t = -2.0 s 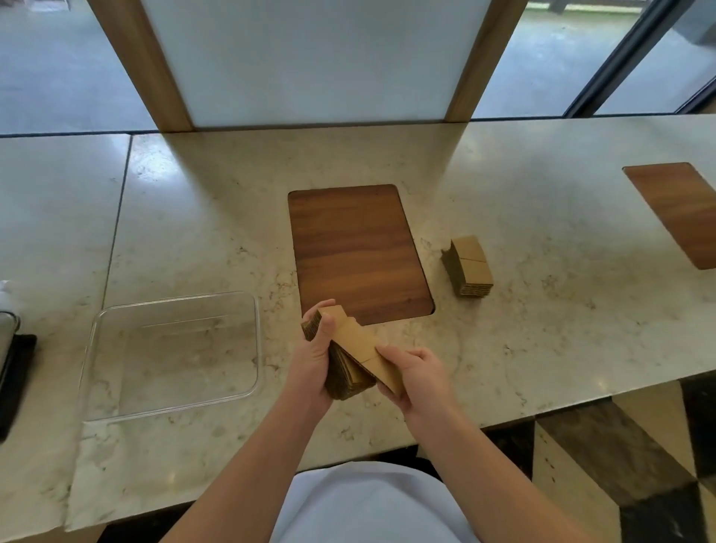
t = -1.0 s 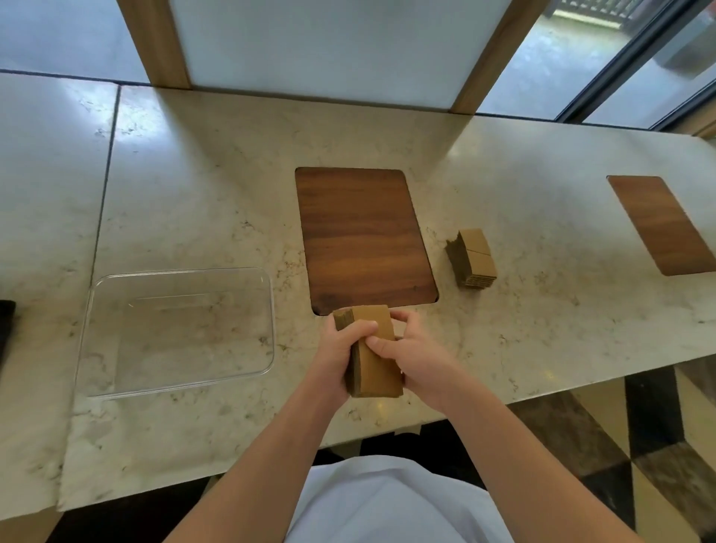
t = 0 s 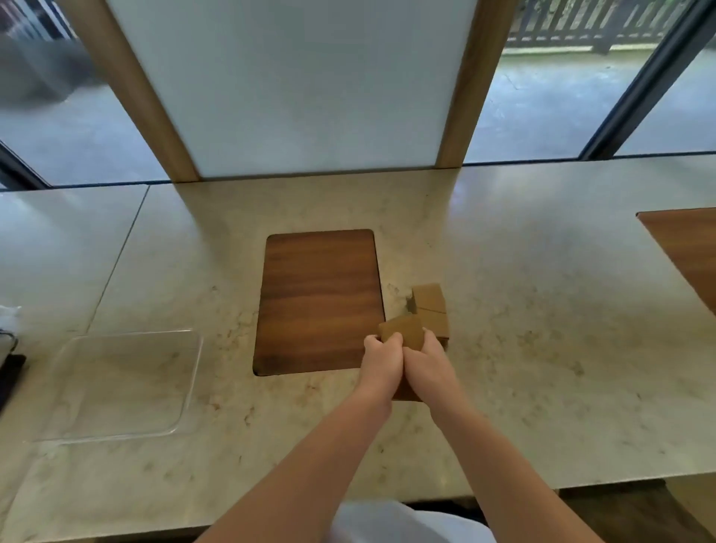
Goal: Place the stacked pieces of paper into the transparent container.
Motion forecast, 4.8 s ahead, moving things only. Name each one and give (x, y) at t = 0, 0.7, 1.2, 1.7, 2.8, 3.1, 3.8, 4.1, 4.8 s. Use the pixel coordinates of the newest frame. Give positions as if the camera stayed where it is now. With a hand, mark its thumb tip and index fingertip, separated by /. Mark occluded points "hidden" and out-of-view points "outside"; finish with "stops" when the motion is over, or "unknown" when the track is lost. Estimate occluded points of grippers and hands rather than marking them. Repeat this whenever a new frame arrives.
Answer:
stack of brown cardboard sleeves: (403, 353) (443, 294) (443, 306) (439, 305) (442, 313) (442, 318) (444, 330) (441, 334) (421, 367)
second stack of brown cardboard sleeves: (428, 311) hidden hidden hidden hidden hidden hidden hidden (419, 349)
left hand: (395, 336)/(397, 340) (441, 281)/(431, 287) (443, 272)/(428, 296) (451, 296)/(440, 304) (441, 295)/(400, 289) (447, 296)/(413, 284) (456, 310)/(415, 305) (452, 318)/(414, 312) (425, 397)/(380, 343)
right hand: (401, 352)/(398, 336) (446, 296)/(443, 284) (435, 287)/(442, 298) (432, 304)/(429, 304) (448, 304)/(453, 337) (449, 301)/(448, 331) (445, 320)/(445, 328) (439, 324)/(441, 330) (427, 387)/(445, 333)

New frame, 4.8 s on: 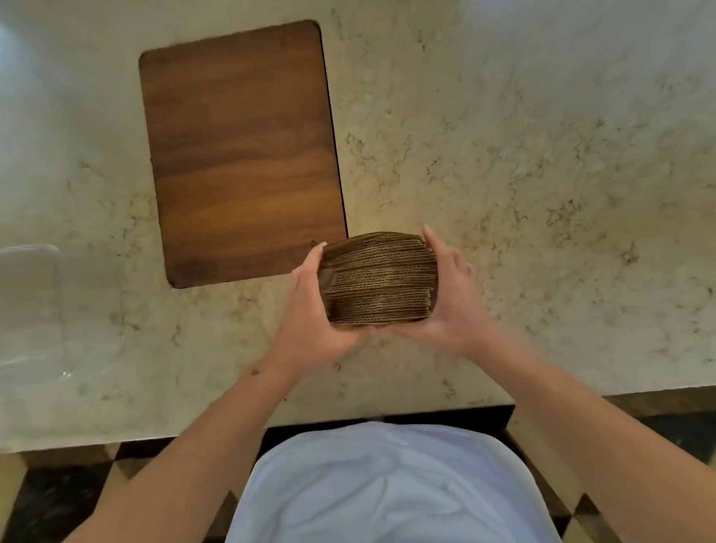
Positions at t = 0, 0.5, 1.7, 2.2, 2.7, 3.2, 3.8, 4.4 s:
stack of brown cardboard sleeves: (378, 287) (373, 308) (366, 320) (365, 317) (365, 315) (360, 308) (359, 313) (356, 315)
second stack of brown cardboard sleeves: (378, 257) (369, 277) (361, 291) (359, 289) (360, 289) (354, 280) (354, 286) (352, 288)
left hand: (380, 327)/(324, 248) (373, 342)/(325, 262) (356, 349)/(314, 278) (357, 345)/(315, 274) (360, 345)/(302, 271) (360, 347)/(308, 272) (350, 350)/(306, 275) (352, 349)/(305, 275)
right hand: (378, 323)/(421, 230) (380, 333)/(409, 241) (380, 344)/(368, 285) (390, 337)/(357, 315) (387, 345)/(392, 248) (372, 335)/(392, 241) (378, 353)/(381, 253) (369, 343)/(382, 251)

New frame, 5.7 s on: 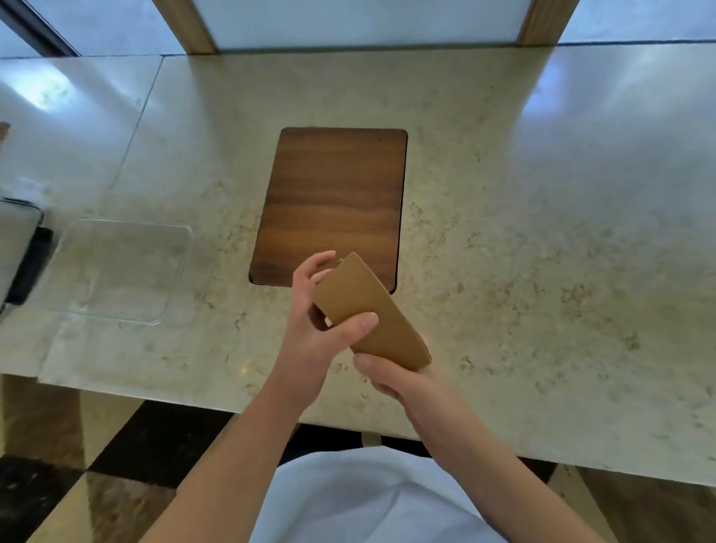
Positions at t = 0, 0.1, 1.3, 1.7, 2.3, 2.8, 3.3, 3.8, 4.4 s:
stack of brown cardboard sleeves: (370, 312) (361, 316) (46, 402) (9, 314) (82, 268) (91, 266) (82, 262) stops
left hand: (373, 320)/(340, 258) (363, 322)/(338, 274) outside/(31, 349) outside/(38, 288) (79, 243)/(101, 262) (68, 242)/(115, 262) (64, 226)/(94, 247) (62, 232)/(75, 254) (48, 237)/(77, 253)
right hand: (352, 367)/(374, 325) (345, 368)/(365, 331) outside/(82, 381) outside/(26, 307) (59, 266)/(73, 272) (69, 258)/(82, 267) (65, 253)/(93, 249) (46, 250)/(105, 260) (68, 236)/(138, 239)

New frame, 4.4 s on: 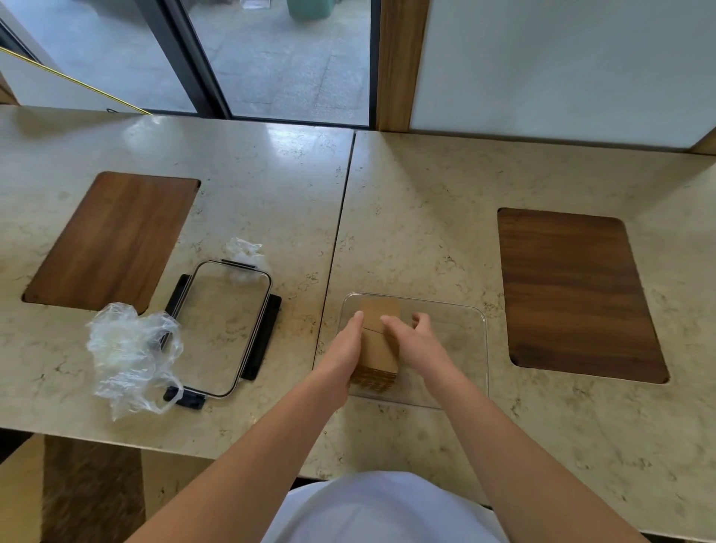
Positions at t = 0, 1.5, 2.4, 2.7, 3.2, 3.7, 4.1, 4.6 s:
left hand: (359, 316)/(369, 331) (357, 310)/(367, 324) (359, 313)/(376, 322) (356, 316)/(374, 324) (354, 313)/(372, 322) (353, 310)/(370, 318) stops
right hand: (381, 315)/(409, 315) (381, 301)/(376, 314) (384, 301)/(380, 309) (380, 302)/(379, 310) (400, 304)/(414, 302) (386, 293)/(386, 292) (384, 294)/(381, 304) (408, 313)/(408, 311)

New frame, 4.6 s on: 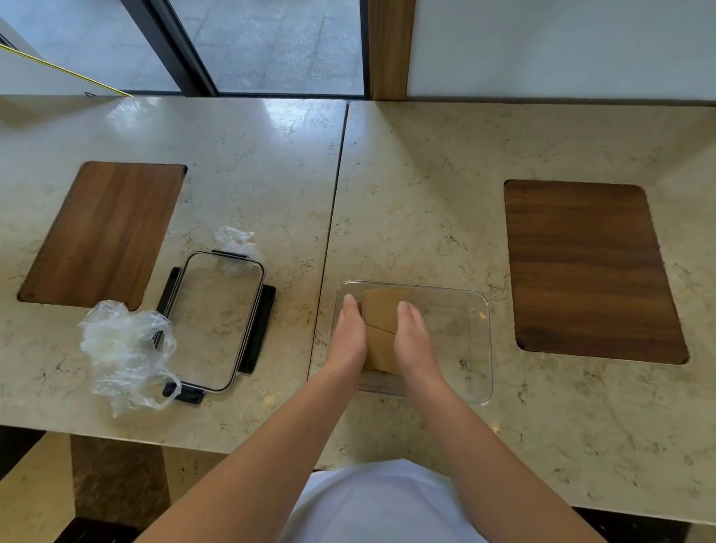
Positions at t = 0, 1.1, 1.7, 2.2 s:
left hand: (346, 296)/(365, 303) (360, 295)/(383, 310) (368, 283)/(389, 308) (363, 284)/(388, 306)
right hand: (406, 302)/(407, 298) (388, 296)/(388, 314) (386, 282)/(366, 305) (390, 278)/(376, 301)

